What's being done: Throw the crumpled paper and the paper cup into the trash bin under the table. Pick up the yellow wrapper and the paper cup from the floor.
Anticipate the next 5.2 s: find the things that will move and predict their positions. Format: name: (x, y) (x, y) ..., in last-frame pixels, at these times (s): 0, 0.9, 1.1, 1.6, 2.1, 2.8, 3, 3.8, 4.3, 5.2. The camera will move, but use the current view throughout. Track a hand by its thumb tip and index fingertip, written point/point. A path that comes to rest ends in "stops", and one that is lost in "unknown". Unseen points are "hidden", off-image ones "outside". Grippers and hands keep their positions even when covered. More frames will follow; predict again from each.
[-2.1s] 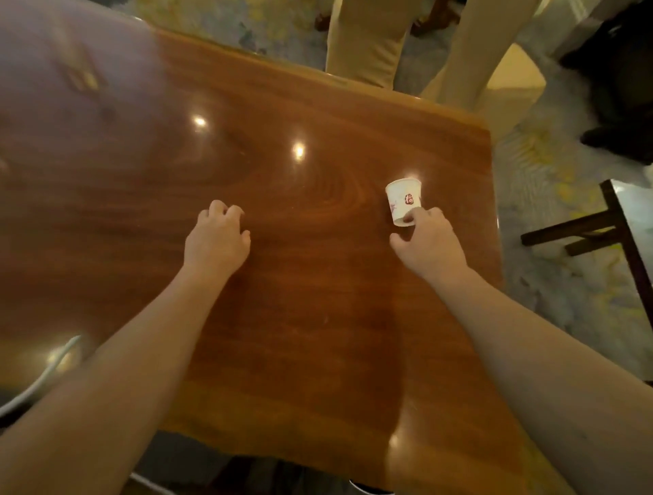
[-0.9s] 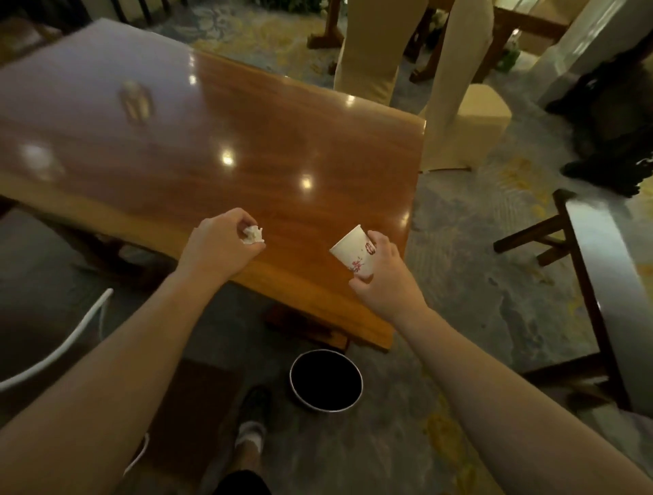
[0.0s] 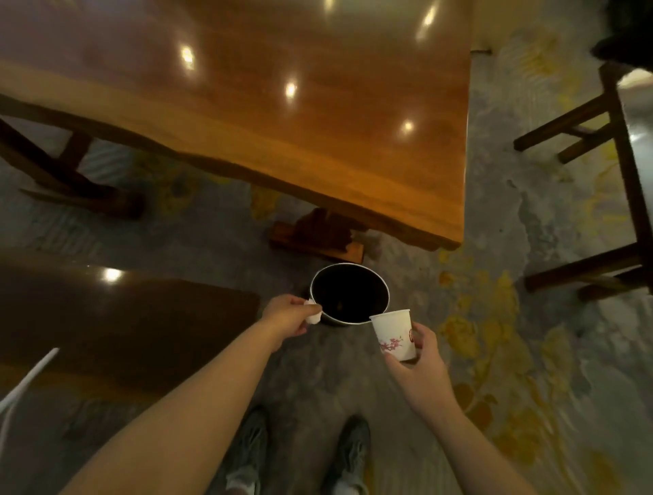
crumpled white paper: (312, 311) (340, 278) (340, 278) hidden hidden hidden hidden hidden hidden hidden
white paper cup with red print: (394, 335) (376, 305) (347, 308) stops
left hand: (321, 308)/(311, 306) (289, 297)/(287, 300) (302, 293)/(301, 297) (429, 279)/(424, 288) (590, 167)/(578, 172) outside outside outside outside (316, 31)/(298, 34)
right hand: (382, 354)/(407, 323) (374, 307)/(391, 307) (376, 303)/(386, 301) (460, 277)/(466, 280) (628, 182)/(631, 186) outside outside outside outside (380, 5)/(375, 2)

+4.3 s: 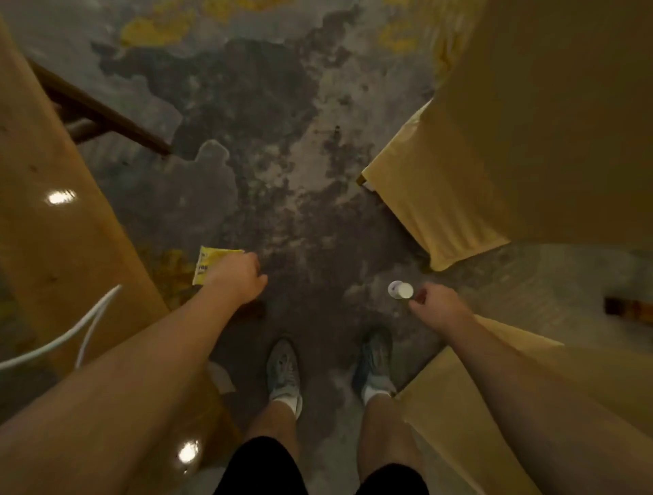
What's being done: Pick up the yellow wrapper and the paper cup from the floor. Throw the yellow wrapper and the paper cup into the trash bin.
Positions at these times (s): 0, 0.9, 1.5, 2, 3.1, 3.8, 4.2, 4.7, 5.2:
white paper cup with red print: (400, 291) (395, 290) (393, 292) (356, 246) hidden hidden outside outside outside
yellow wrapper: (216, 266) (216, 266) (216, 253) (252, 190) hidden hidden hidden hidden outside
left hand: (266, 275)/(253, 271) (255, 263)/(232, 248) (240, 261)/(236, 259) (276, 219)/(276, 219) unknown
right hand: (411, 303)/(416, 302) (388, 293)/(396, 276) (387, 295)/(397, 281) (353, 257)/(361, 235) unknown

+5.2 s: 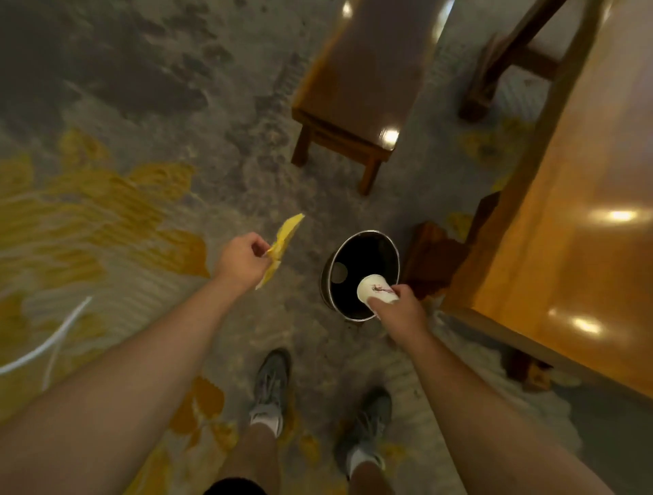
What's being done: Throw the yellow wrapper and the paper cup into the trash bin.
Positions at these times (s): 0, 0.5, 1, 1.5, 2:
white paper cup with red print: (377, 292) (344, 288) stops
yellow wrapper: (280, 248) (325, 261) (300, 266) (300, 266) (294, 245)
left hand: (271, 259)/(270, 255) (317, 271)/(319, 264) (337, 268)/(337, 266) (294, 285)/(274, 265) (279, 255)/(277, 254)
right hand: (367, 300)/(386, 289) (367, 300)/(384, 293) (367, 308)/(378, 300) (337, 315)/(341, 307) (346, 312)/(350, 304)

